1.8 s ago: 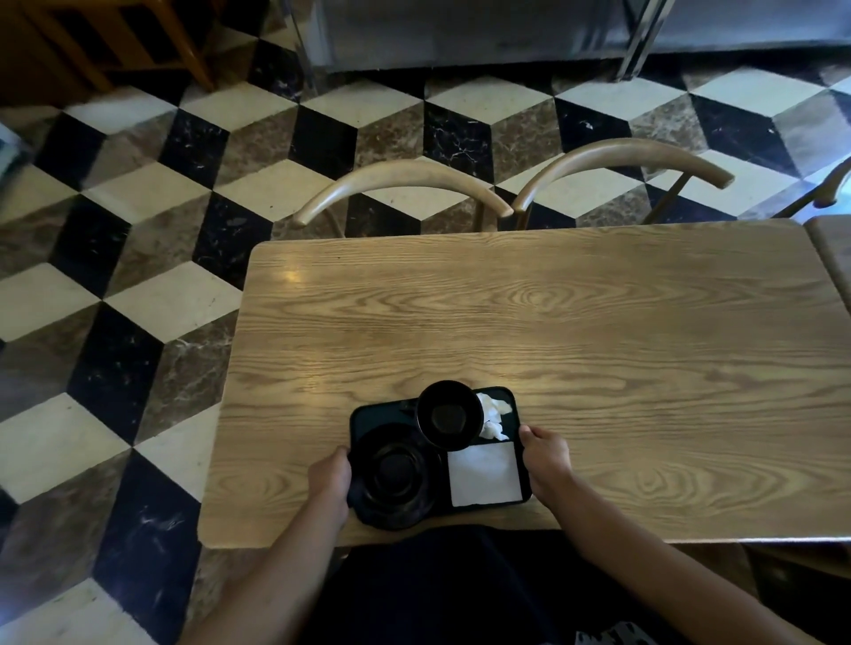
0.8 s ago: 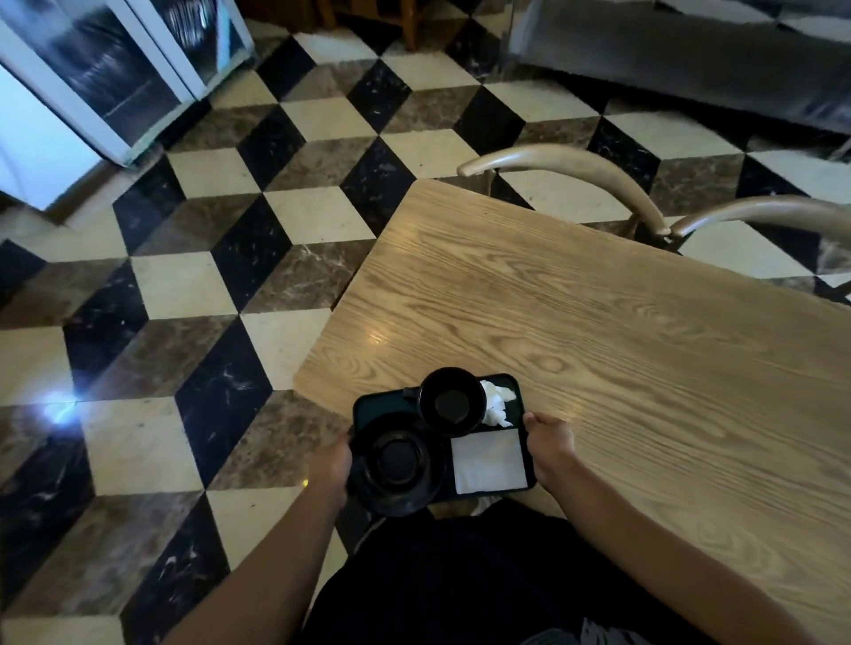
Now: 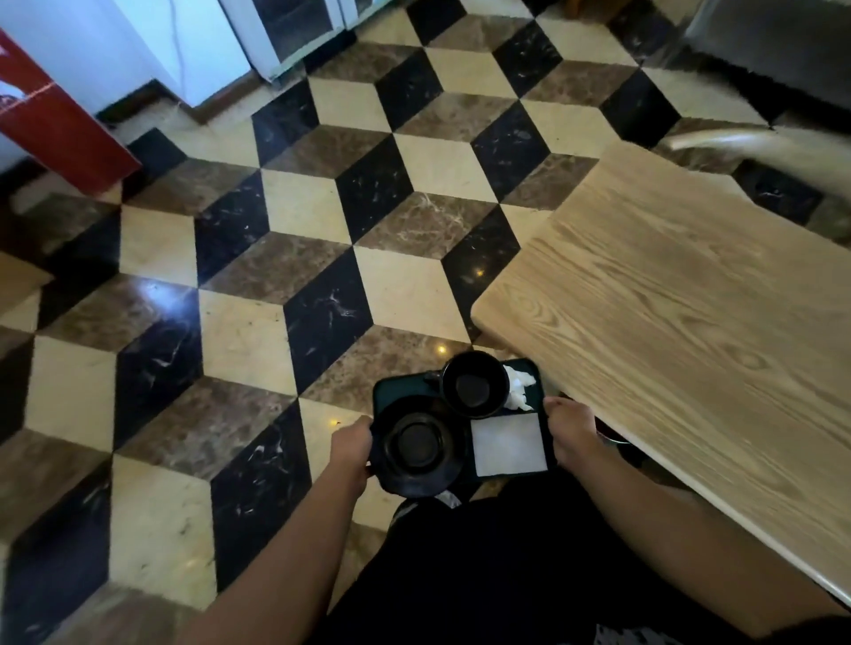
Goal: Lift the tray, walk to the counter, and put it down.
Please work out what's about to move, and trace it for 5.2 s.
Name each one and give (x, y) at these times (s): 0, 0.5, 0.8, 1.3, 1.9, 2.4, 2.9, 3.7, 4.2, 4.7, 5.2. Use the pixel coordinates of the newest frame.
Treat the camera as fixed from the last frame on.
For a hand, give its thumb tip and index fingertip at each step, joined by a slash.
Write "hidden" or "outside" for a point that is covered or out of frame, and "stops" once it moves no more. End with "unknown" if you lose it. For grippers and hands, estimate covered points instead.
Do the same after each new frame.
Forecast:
dark green tray with dishes and napkins: (459, 424) (391, 393) (373, 344) (372, 256) (383, 185) (404, 153) (477, 94) (568, 38) (611, 12) outside outside
left hand: (367, 428)/(376, 435) (305, 412)/(312, 417) (293, 358)/(297, 362) (297, 260)/(299, 261) (321, 168)/(326, 183) (352, 128)/(353, 147) (433, 63)/(432, 79) (525, 11)/(524, 20) outside outside outside
right hand: (537, 406)/(532, 409) (461, 357)/(450, 357) (438, 310)/(428, 309) (439, 233)/(434, 236) (446, 177)/(440, 181) (460, 156)/(450, 152) (535, 107)/(531, 100) (623, 52)/(613, 51) (667, 22)/(659, 25) outside outside

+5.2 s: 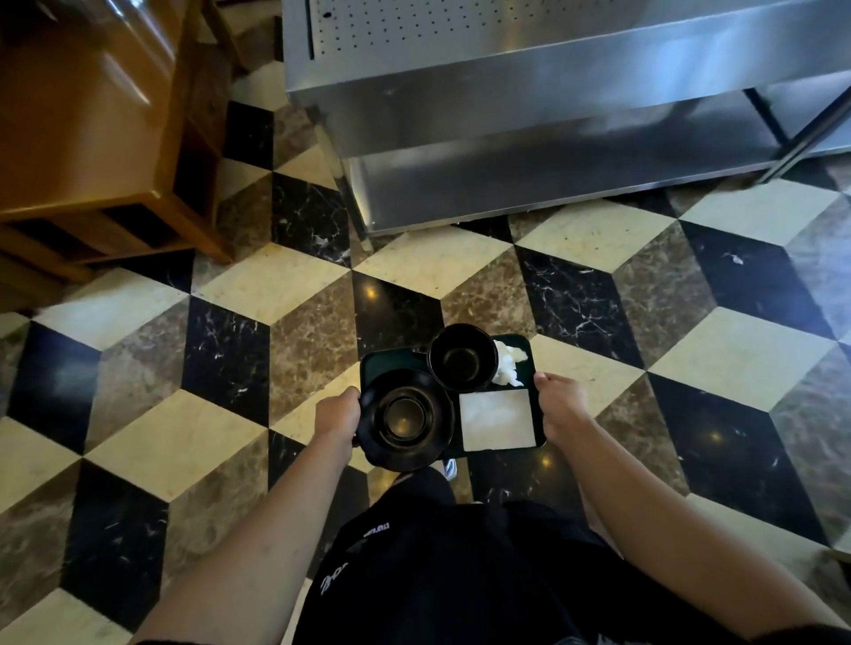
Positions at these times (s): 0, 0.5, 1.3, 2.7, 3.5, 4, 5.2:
dark green tray with dishes and napkins: (449, 398) (442, 272) (469, 131) (422, 7) (419, 18) stops
left hand: (356, 389)/(360, 401) (357, 268)/(361, 277) (386, 143)/(395, 149) (346, 7)/(360, 14) (355, 5)/(363, 18) (357, 6)/(366, 22) (361, 15)/(370, 36)
right hand: (537, 371)/(523, 373) (521, 252)/(510, 258) (538, 101)/(527, 101) outside (472, 5)/(470, 17) (475, 10)/(472, 20) (479, 9)/(474, 22)

